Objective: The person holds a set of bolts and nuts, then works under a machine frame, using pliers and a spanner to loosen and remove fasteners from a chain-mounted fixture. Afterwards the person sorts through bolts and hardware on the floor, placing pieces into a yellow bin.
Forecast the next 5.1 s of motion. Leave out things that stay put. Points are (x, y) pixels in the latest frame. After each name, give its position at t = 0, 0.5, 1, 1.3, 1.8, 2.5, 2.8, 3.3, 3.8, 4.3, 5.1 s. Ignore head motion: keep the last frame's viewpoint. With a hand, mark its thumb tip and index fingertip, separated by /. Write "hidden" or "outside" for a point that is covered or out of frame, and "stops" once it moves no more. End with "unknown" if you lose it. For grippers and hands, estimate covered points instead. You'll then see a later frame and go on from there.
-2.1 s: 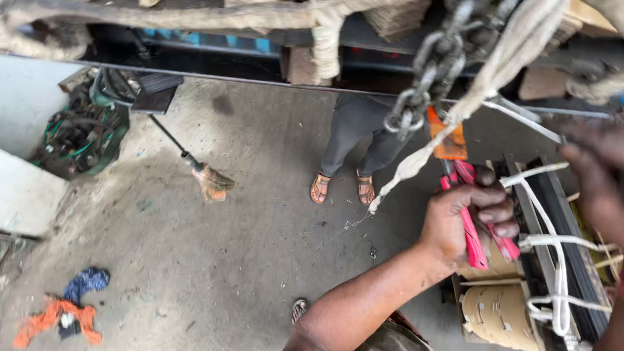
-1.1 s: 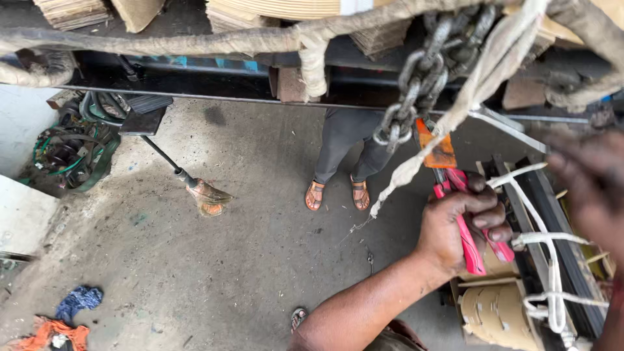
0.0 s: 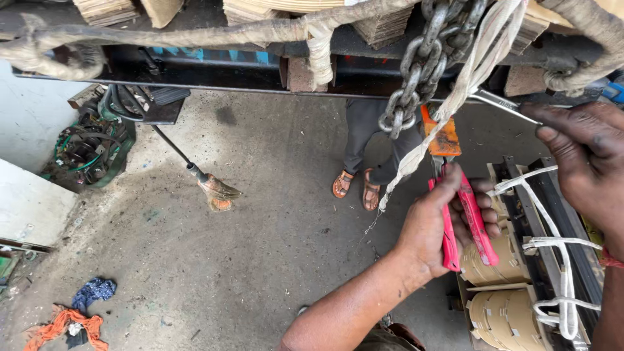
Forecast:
pink-handled pliers: (453, 200) (438, 188) (443, 189) (446, 189) (442, 189) (447, 192) (446, 188) (447, 188) (447, 189) (447, 192) (464, 199)
silver open-ended spanner: (515, 109) (507, 105) (448, 128) (497, 141) (473, 121) (481, 139) (480, 121) (478, 120) (477, 122) (480, 126) (541, 115)
left hand: (450, 169)/(485, 187) (439, 169)/(470, 180) (455, 161)/(470, 182) (456, 159)/(467, 183) (453, 163)/(469, 188) (451, 169)/(462, 196) (460, 169)/(476, 188) (457, 167)/(472, 192) (456, 167)/(475, 184) (459, 174)/(471, 202) (473, 173)/(482, 201)
right hand: (546, 139)/(538, 122) (539, 139)/(530, 120) (436, 186)/(444, 159) (534, 173)/(529, 155) (497, 176)/(498, 151) (505, 204)/(507, 174) (501, 168)/(502, 139) (496, 172)/(500, 137) (502, 150)/(502, 129) (520, 180)/(515, 160) (546, 138)/(544, 110)

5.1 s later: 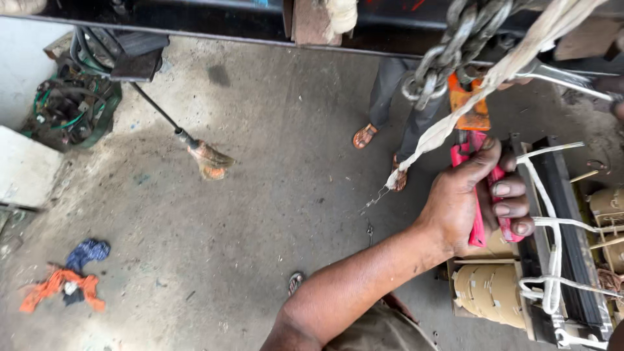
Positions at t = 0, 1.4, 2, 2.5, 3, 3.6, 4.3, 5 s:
pink-handled pliers: (478, 175) (477, 146) (456, 156) (465, 156) (458, 156) (437, 150) (441, 136) (453, 145)
silver open-ended spanner: (575, 83) (592, 180) (597, 165) (528, 78) (524, 85) (539, 71) (536, 66) (499, 110)
left hand: (491, 147)/(498, 178) (470, 124)/(517, 171) (463, 178)/(498, 176) (469, 161)/(505, 186) (454, 201)/(481, 187) (425, 138)/(478, 185) (441, 125)/(490, 161) (474, 160)/(508, 166)
right hand: (577, 110)/(579, 78) (521, 185)/(556, 199) (585, 202)/(566, 197) (569, 118)/(564, 102) (529, 133)/(540, 98) (591, 111)/(583, 97) (576, 100)/(571, 83) (458, 168)/(521, 102)

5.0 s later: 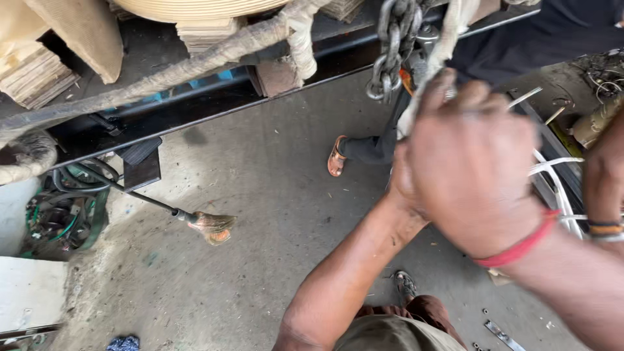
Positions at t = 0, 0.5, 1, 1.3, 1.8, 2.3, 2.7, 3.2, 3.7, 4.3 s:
pink-handled pliers: (420, 123) (430, 125) (432, 124) (434, 117) (436, 124) (442, 126) (449, 132) (457, 139) (423, 217) (481, 220)
silver open-ended spanner: (444, 83) (467, 60) (483, 42) (471, 38) (475, 58) (464, 67) (443, 86) (536, 126) (483, 213) (531, 171)
left hand: (443, 129)/(473, 124) (461, 143)/(463, 142) (451, 158)/(459, 132) (455, 150)/(462, 123) (462, 153)/(470, 125) (464, 165)/(461, 144) (460, 138)/(474, 129) (476, 193)/(499, 153) (443, 242)/(432, 246) (504, 242)/(505, 251)
right hand: (432, 140)/(458, 71) (513, 74)/(506, 54) (532, 66)/(526, 49) (512, 66)/(509, 51) (502, 99)/(495, 60) (494, 116)/(490, 82) (445, 131)/(458, 72) (570, 159)/(555, 150) (457, 214)/(444, 222) (511, 189)/(502, 203)

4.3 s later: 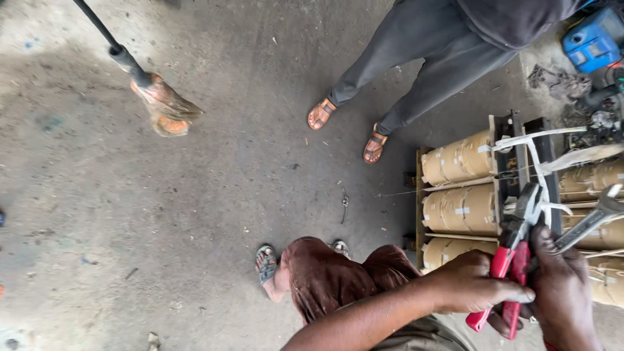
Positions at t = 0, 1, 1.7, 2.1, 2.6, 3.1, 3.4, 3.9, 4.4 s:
pink-handled pliers: (512, 258) (569, 169) (541, 172) (531, 154) (519, 139) (538, 124) (540, 118) (555, 126) (597, 124)
silver open-ended spanner: (583, 227) (586, 283) hidden hidden hidden (587, 261) (583, 251) (565, 247) hidden
left hand: (532, 296)/(522, 302) (601, 102)/(597, 83) (561, 74)/(558, 55) (555, 70)/(549, 52) (560, 64)/(550, 46) (555, 57)/(541, 38) (558, 61)/(543, 42) (609, 156)/(599, 118) (603, 172)/(623, 137)
right hand: (548, 236)/(523, 244) (610, 230)/(582, 228) (552, 207)/(561, 234) (558, 217)/(567, 240) (567, 203)/(568, 230) (608, 197)/(576, 178) (593, 213)/(581, 223) (580, 189)/(567, 220) outside/(623, 201)

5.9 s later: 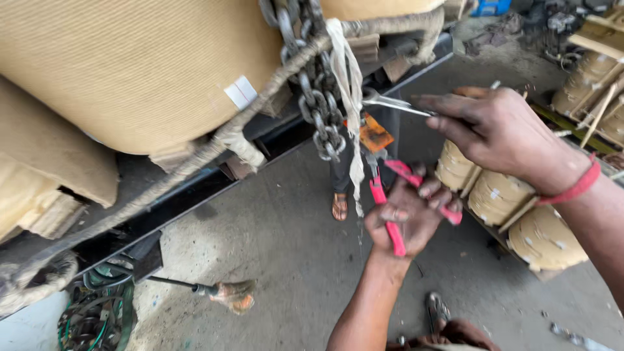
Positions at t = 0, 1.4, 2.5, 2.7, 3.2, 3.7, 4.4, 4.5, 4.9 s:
pink-handled pliers: (392, 190) (401, 183) (362, 195) (374, 202) (390, 200) (392, 192) (396, 179) (390, 180) (379, 197)
silver open-ended spanner: (402, 105) (396, 137) (398, 93) (397, 93) (399, 114) (384, 133) (385, 127) (383, 131) (395, 96)
left hand: (399, 215)/(415, 179) (428, 200)/(441, 181) (351, 222)/(384, 213) (365, 227)/(394, 214) (388, 222)/(416, 199) (409, 211)/(423, 179) (426, 192)/(426, 164) (425, 194)/(422, 160) (377, 214)/(396, 199)
right hand: (431, 127)/(419, 102) (417, 181)/(411, 124) (456, 106)/(428, 88) (441, 104)/(421, 87) (427, 151)/(416, 106) (422, 193)/(407, 145) (413, 175)/(402, 135) (411, 178)/(399, 136) (435, 107)/(415, 87)

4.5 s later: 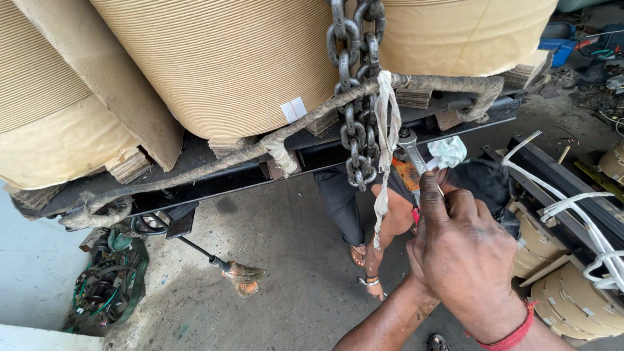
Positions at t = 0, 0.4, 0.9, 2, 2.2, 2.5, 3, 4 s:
pink-handled pliers: (416, 214) (403, 228) (419, 213) (422, 209) (443, 195) (408, 230) (430, 224) (413, 237)
silver open-ended spanner: (419, 166) (437, 135) (418, 163) (417, 168) (415, 163) (431, 150) (437, 156) (484, 149)
left hand: (450, 236)/(453, 201) (398, 244)/(420, 234) (444, 230)/(449, 201) (445, 214)/(466, 215) (443, 215)/(467, 216) (414, 235)/(432, 223) (444, 232)/(451, 209) (415, 256)/(431, 241)
right hand: (438, 216)/(433, 173) (475, 153)/(458, 131) (437, 223)/(436, 179) (446, 223)/(440, 182) (428, 220)/(426, 179) (444, 176)/(437, 145) (471, 193)/(460, 161) (509, 170)/(494, 151)

